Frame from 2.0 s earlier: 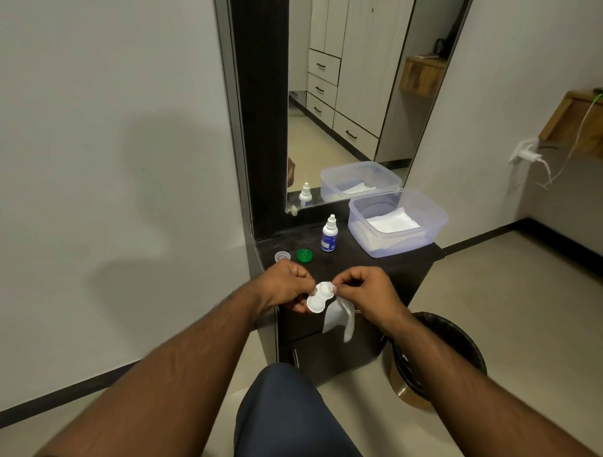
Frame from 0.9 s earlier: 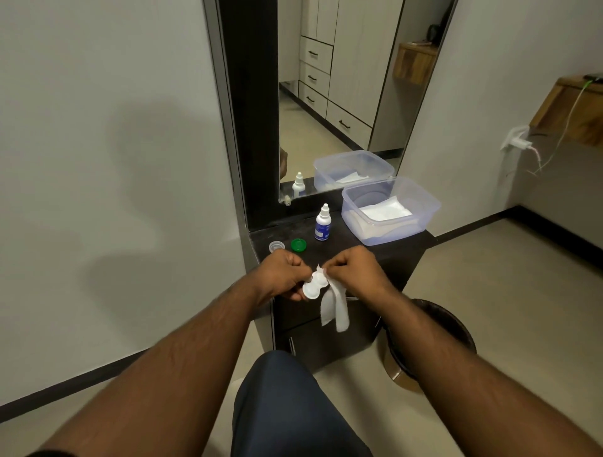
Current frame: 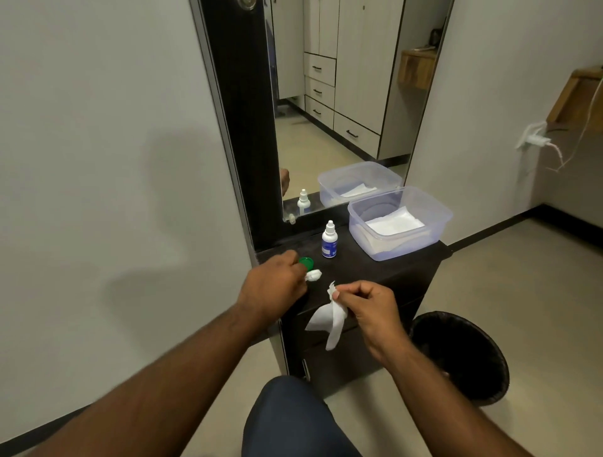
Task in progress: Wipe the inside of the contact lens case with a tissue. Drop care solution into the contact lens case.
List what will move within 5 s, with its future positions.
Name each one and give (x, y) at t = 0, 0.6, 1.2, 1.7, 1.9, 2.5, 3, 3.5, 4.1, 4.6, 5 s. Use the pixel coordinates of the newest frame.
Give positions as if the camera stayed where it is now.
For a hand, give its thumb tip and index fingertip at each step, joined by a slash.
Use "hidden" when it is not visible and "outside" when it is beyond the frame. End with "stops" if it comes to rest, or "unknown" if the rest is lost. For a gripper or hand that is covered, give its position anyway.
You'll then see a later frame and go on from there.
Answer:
white tissue: (329, 318) (331, 325) (357, 323) (398, 311) (440, 311) hidden hidden hidden hidden hidden hidden
left hand: (311, 273)/(307, 265) (288, 292)/(298, 277) (313, 290)/(311, 238) (384, 285)/(377, 279) (394, 283)/(385, 274) (393, 279)/(385, 268) (351, 256)/(352, 253) (325, 229)/(322, 203) (337, 233)/(319, 198) (330, 228)/(327, 212) (336, 233)/(329, 202)
right hand: (334, 295)/(333, 292) (333, 295)/(332, 294) (362, 295)/(361, 293) (414, 290)/(413, 287) (449, 293)/(448, 292) (457, 310)/(453, 302) (378, 263)/(377, 252) (319, 248)/(323, 234) (327, 251)/(324, 238) (321, 247)/(326, 236) (322, 249)/(324, 238)

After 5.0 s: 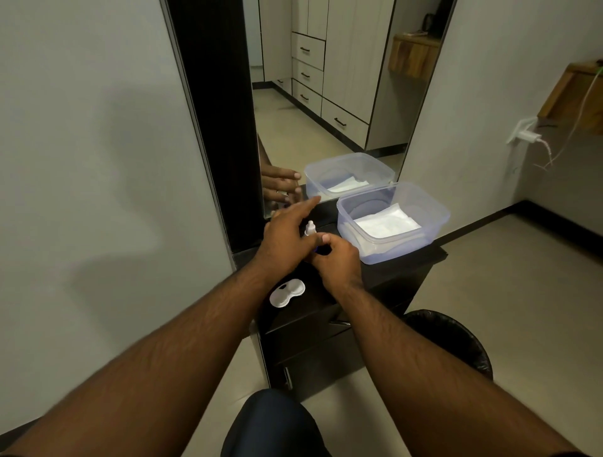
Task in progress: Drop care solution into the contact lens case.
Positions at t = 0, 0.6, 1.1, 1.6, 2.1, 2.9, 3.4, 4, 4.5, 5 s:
solution bottle with blue label: (311, 236) (310, 242) (312, 241) (325, 241) (318, 255) (295, 263) (296, 264) (309, 256) (305, 264) (301, 261)
small white bottle cap: (310, 227) (268, 243) (272, 251) stops
left hand: (324, 235)/(317, 200) (279, 250)/(276, 235) (263, 247)/(257, 233) (295, 305)/(276, 283) (291, 304)/(275, 285) (289, 303)/(273, 285) (288, 302)/(274, 286) (291, 304)/(274, 287) (292, 310)/(275, 295) (290, 304)/(272, 288)
right hand: (308, 252)/(310, 239) (299, 252)/(311, 234) (302, 247)/(312, 235) (310, 249)/(324, 233) (302, 264)/(303, 249) (279, 255)/(288, 262) (281, 256)/(288, 264) (297, 242)/(301, 256) (289, 258)/(295, 265) (285, 254)/(292, 260)

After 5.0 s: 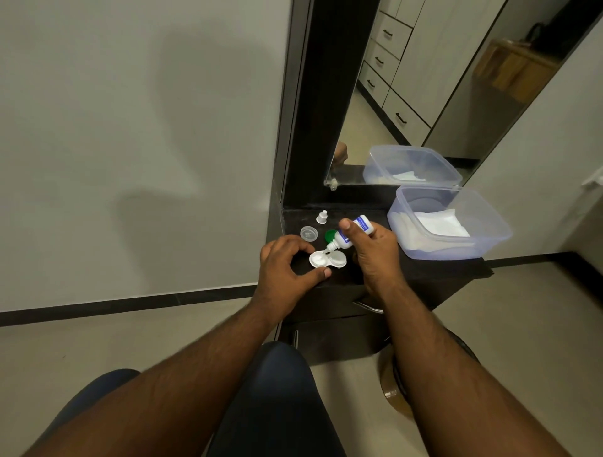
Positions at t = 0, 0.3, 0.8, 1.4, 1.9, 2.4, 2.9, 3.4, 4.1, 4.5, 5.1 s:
solution bottle with blue label: (351, 233) (366, 228) (352, 233) (349, 232) (377, 228) (370, 232) (371, 230) (377, 230) (366, 234) (375, 232) (369, 234)
right hand: (340, 221)/(343, 230) (361, 212)/(356, 227) (340, 223)/(345, 230) (337, 222)/(342, 229) (375, 211)/(369, 226) (364, 215)/(363, 228) (367, 214)/(363, 228) (372, 215)/(369, 228) (355, 221)/(358, 229) (368, 215)/(367, 229) (360, 218)/(362, 231)

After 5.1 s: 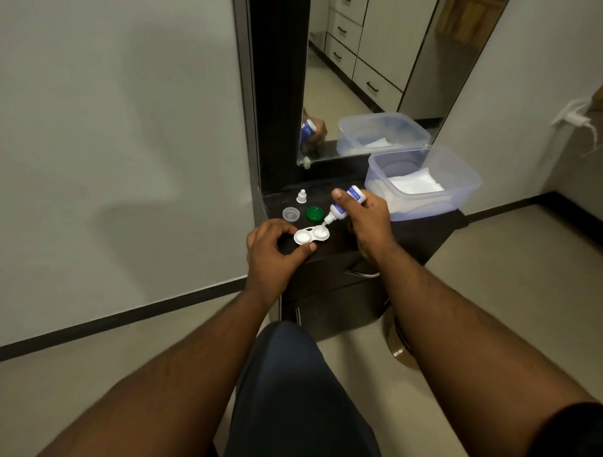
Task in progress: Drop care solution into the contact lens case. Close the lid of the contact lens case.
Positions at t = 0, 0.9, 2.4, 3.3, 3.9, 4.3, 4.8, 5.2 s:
solution bottle with blue label: (346, 204) (346, 191) stops
small white bottle cap: (301, 197) hidden (344, 170) (345, 172) (351, 173) stops
left hand: (314, 245)/(300, 235) (313, 187)/(302, 175) (348, 172)/(341, 168) (358, 172)/(341, 166) (352, 177)/(355, 170) (301, 205)/(301, 182) (295, 221)/(303, 184) (296, 207)/(291, 194)
right hand: (335, 190)/(339, 202) (339, 201)/(347, 182) (336, 203)/(344, 189) (336, 203)/(343, 187) (336, 201)/(342, 185) (336, 195)/(348, 180) (341, 202)/(360, 184) (321, 239)/(318, 212)

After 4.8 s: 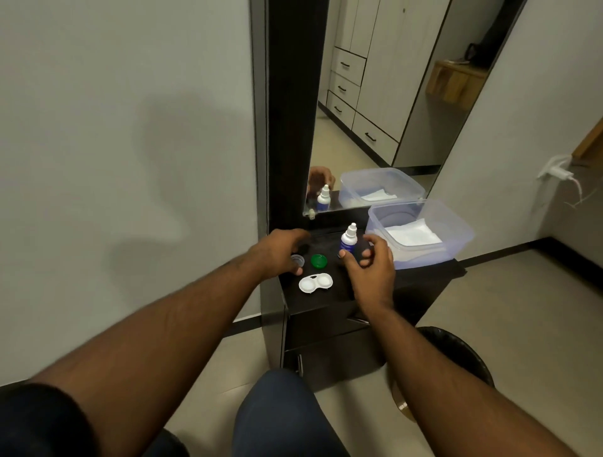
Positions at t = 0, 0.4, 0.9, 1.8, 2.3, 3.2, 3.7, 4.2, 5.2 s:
clear round lens case lid: (297, 261) (294, 254) (306, 282) stops
green round lens case lid: (318, 261) (318, 261) (318, 261) (318, 261) (318, 261) (318, 261) (318, 261) (318, 261) (346, 281)
left hand: (300, 269)/(307, 234) (302, 257)/(297, 244) (312, 288)/(308, 277) (314, 289)/(308, 276) (317, 290)/(307, 277) (319, 286)/(308, 280) (323, 287)/(309, 273) (317, 285)/(311, 274) (316, 288)/(310, 275)
right hand: (344, 253)/(361, 235) (325, 288)/(322, 262) (323, 288)/(320, 271) (323, 290)/(321, 272) (324, 289)/(321, 272) (326, 290)/(321, 273) (325, 290)/(321, 273) (325, 289)/(321, 273) (347, 289)/(350, 286)

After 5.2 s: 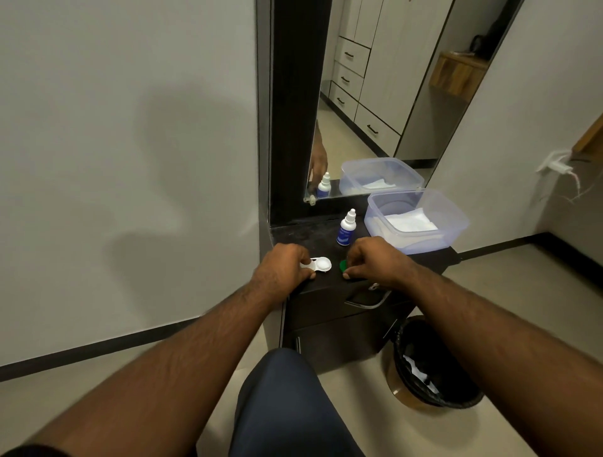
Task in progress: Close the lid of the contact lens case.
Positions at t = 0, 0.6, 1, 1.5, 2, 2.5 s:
green round lens case lid: (344, 266) (326, 258) (323, 263) stops
right hand: (344, 273)/(348, 270) (329, 270)/(329, 257) (327, 272)/(320, 253) (329, 273)/(326, 254) (321, 274)/(322, 259) (320, 272)/(319, 254)

